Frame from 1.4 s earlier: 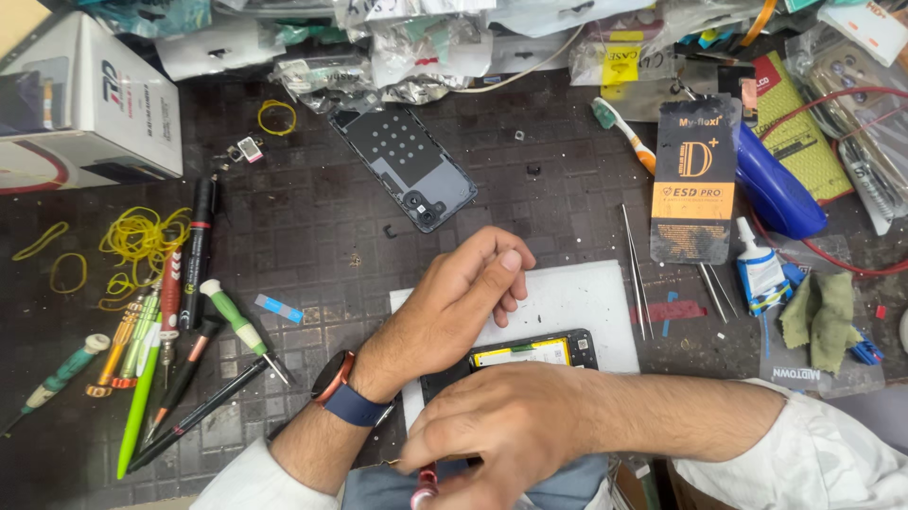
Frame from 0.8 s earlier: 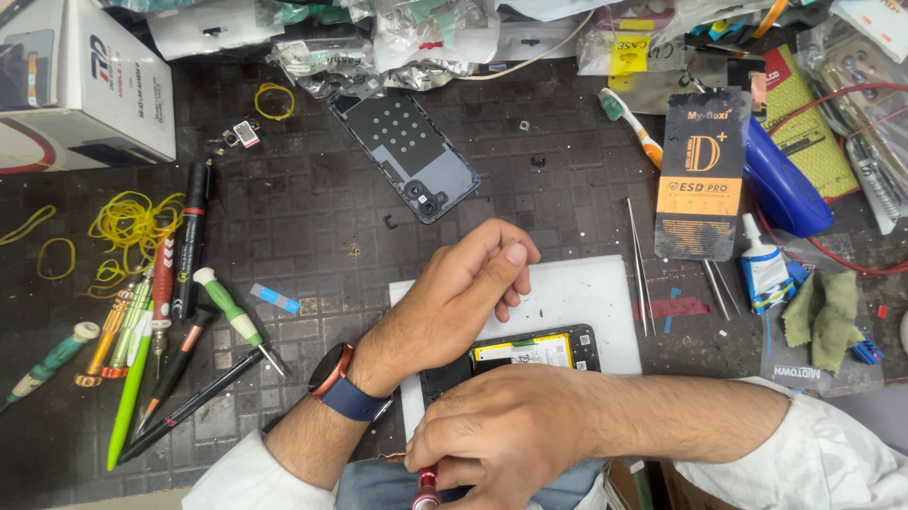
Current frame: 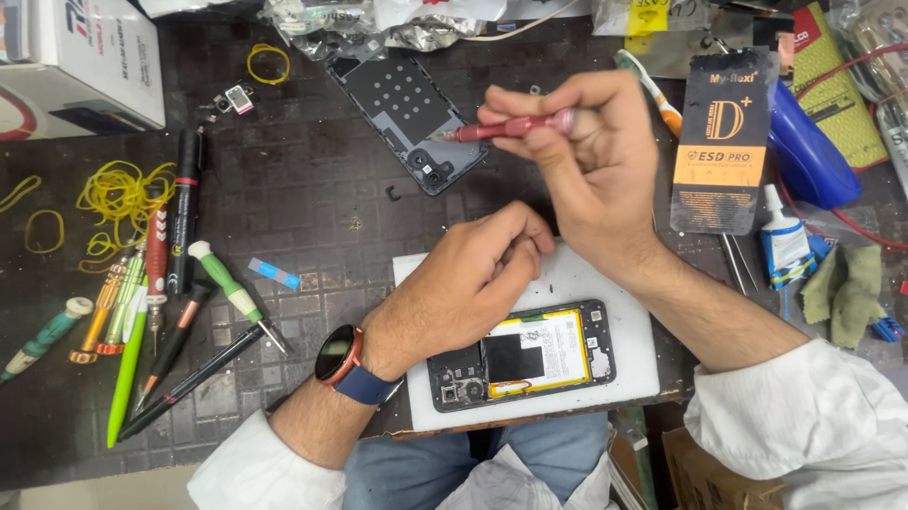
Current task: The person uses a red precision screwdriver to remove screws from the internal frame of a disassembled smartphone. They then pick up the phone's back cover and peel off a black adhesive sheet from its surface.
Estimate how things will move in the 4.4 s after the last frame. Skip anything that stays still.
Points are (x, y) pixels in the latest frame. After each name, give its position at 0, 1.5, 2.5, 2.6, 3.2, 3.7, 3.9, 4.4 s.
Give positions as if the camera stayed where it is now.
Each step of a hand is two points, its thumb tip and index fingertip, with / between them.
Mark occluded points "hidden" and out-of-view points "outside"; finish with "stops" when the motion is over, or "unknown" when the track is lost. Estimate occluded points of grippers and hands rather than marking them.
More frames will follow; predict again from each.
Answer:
red precision screwdriver: (508, 127) (561, 135) (478, 288) (478, 288) (475, 321) (434, 373) (413, 399) (430, 381)
left hand: (532, 244)/(541, 249) (509, 248)/(540, 236) (472, 209)/(502, 192) (472, 210)/(502, 193) (474, 214)/(506, 197) (478, 213)/(509, 198) stops
right hand: (542, 118)/(557, 100) (615, 112)/(629, 76) (476, 310)/(485, 247) (476, 311)/(485, 248) (472, 342)/(475, 293) (446, 411)/(370, 431) (434, 419)/(367, 455) (427, 401)/(431, 389)

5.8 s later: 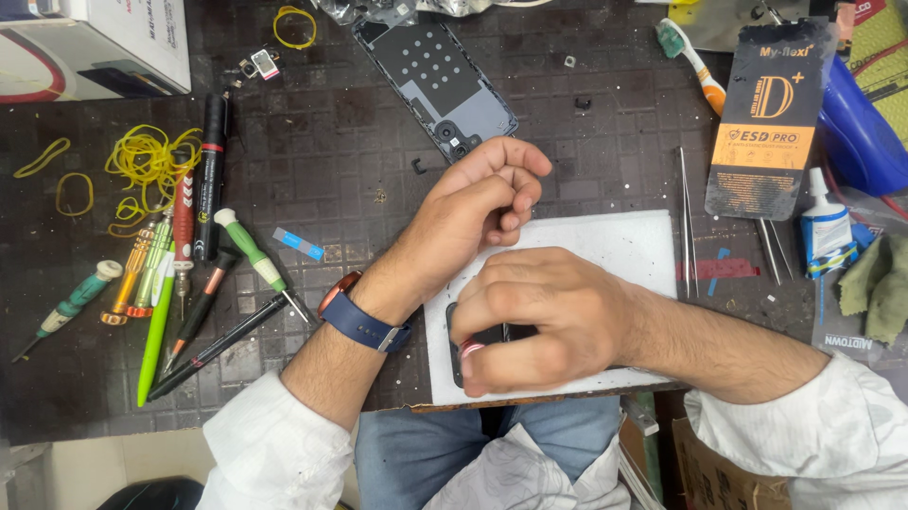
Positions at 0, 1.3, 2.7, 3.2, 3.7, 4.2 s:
red precision screwdriver: (472, 348) hidden (468, 335) (483, 357) (471, 369) (595, 124)
left hand: (511, 189)/(543, 171) (511, 189)/(545, 172) (517, 195)/(553, 179) (522, 203)/(556, 187) (405, 110)/(427, 95) (481, 162)/(510, 115)
right hand: (461, 384)/(476, 361) (455, 369)/(473, 348) (460, 345)/(473, 332) (470, 368)/(488, 348) (465, 393)/(483, 361) (606, 122)/(655, 45)

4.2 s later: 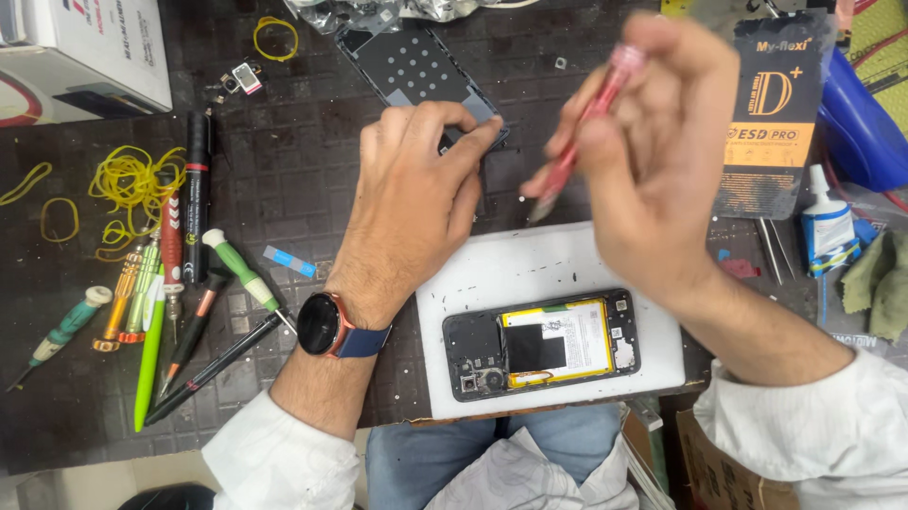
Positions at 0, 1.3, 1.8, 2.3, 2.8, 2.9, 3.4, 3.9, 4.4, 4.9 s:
red precision screwdriver: (580, 135) (556, 138) (567, 142) (588, 93) (574, 104) (580, 101) (509, 224) (482, 236) stops
left hand: (470, 174)/(496, 126) (479, 180)/(482, 139) (479, 179)/(484, 141) (475, 180)/(481, 144) (477, 179)/(482, 147) (477, 180)/(482, 147) (476, 178)/(482, 141) (482, 183)/(480, 141) (485, 187)/(478, 140) (485, 192)/(481, 141)
right hand: (591, 132)/(637, 56) (551, 148)/(542, 137) (556, 147)/(553, 138) (582, 80)/(574, 58) (583, 62)/(575, 66) (605, 43)/(585, 66) (504, 268)/(498, 143) (466, 276)/(476, 174) (466, 272)/(472, 181) (462, 277)/(467, 182)

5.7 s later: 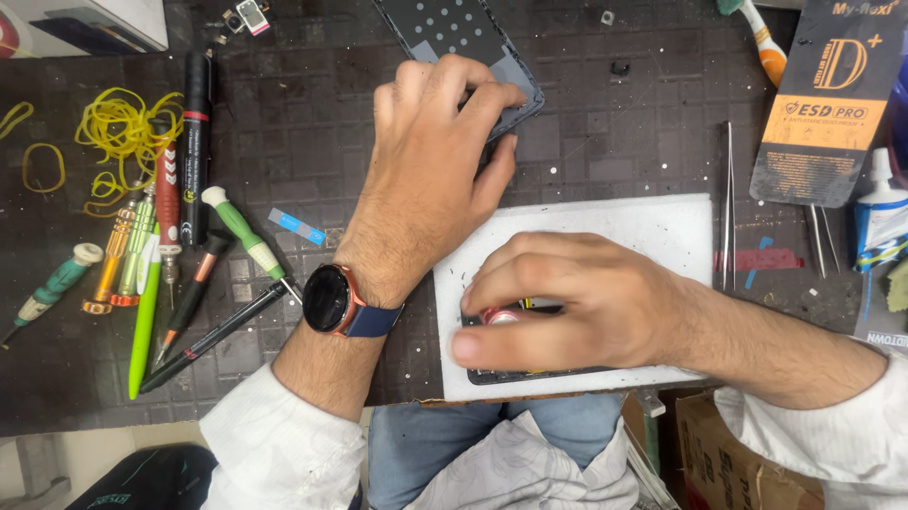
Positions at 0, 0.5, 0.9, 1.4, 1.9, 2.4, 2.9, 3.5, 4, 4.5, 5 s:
red precision screwdriver: (498, 317) (490, 309) (492, 308) (493, 311) (503, 313) (492, 320) (499, 309) (489, 331) (506, 324) (502, 316) (494, 340)
right hand: (489, 352)/(462, 339) (486, 340)/(478, 334) (493, 332)/(497, 321) (485, 345)/(498, 326) (480, 336)/(503, 305) (480, 339)/(503, 330) (487, 349)/(509, 324) (484, 336)/(496, 330) (473, 343)/(500, 332) (484, 350)/(496, 327) (473, 342)/(498, 352)

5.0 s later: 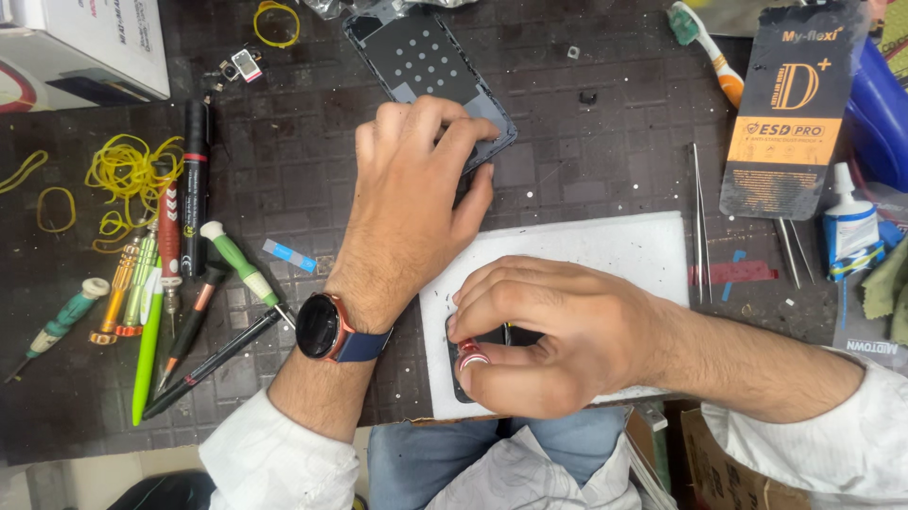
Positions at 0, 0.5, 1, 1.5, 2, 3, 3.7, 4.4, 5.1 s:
red precision screwdriver: (470, 356) (470, 343) (491, 306) (522, 166) (550, 151) (469, 291) (471, 289) (472, 303) (473, 352)
left hand: (486, 172)/(490, 134) (490, 172)/(489, 155) (479, 169)/(484, 152) (465, 158)/(483, 145) (465, 157)/(483, 141) (450, 172)/(472, 140) (453, 171)/(475, 137) (442, 166)/(470, 140) (389, 362)/(409, 334)
right hand: (452, 358)/(472, 366) (460, 353)/(478, 357) (480, 338)/(503, 323) (509, 177)/(549, 147) (541, 156)/(609, 83) (468, 277)/(459, 238) (469, 279)/(457, 236) (471, 319)/(456, 267) (461, 387)/(427, 372)

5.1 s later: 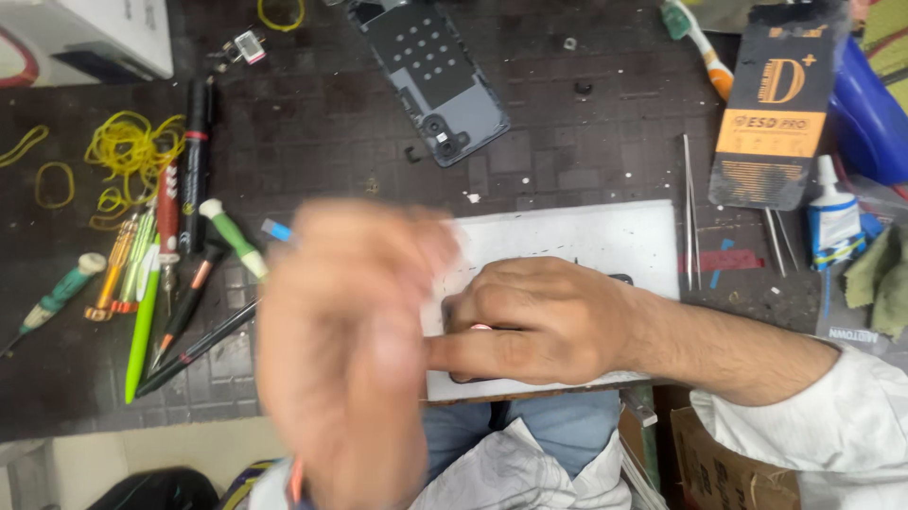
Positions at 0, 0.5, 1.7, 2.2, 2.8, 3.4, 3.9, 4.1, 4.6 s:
red precision screwdriver: (477, 329) (480, 361) (479, 296) (490, 300) (475, 314) (481, 321) (482, 312) (481, 306) (471, 313)
left hand: (401, 326)/(419, 301) outside/(650, 507) outside unknown
right hand: (464, 364)/(431, 347) (453, 368)/(436, 345) (459, 321)/(449, 276) (461, 330)/(438, 290) (471, 346)/(438, 287) (466, 341)/(436, 291) (469, 341)/(440, 278) (473, 345)/(449, 262) (468, 355)/(441, 277)

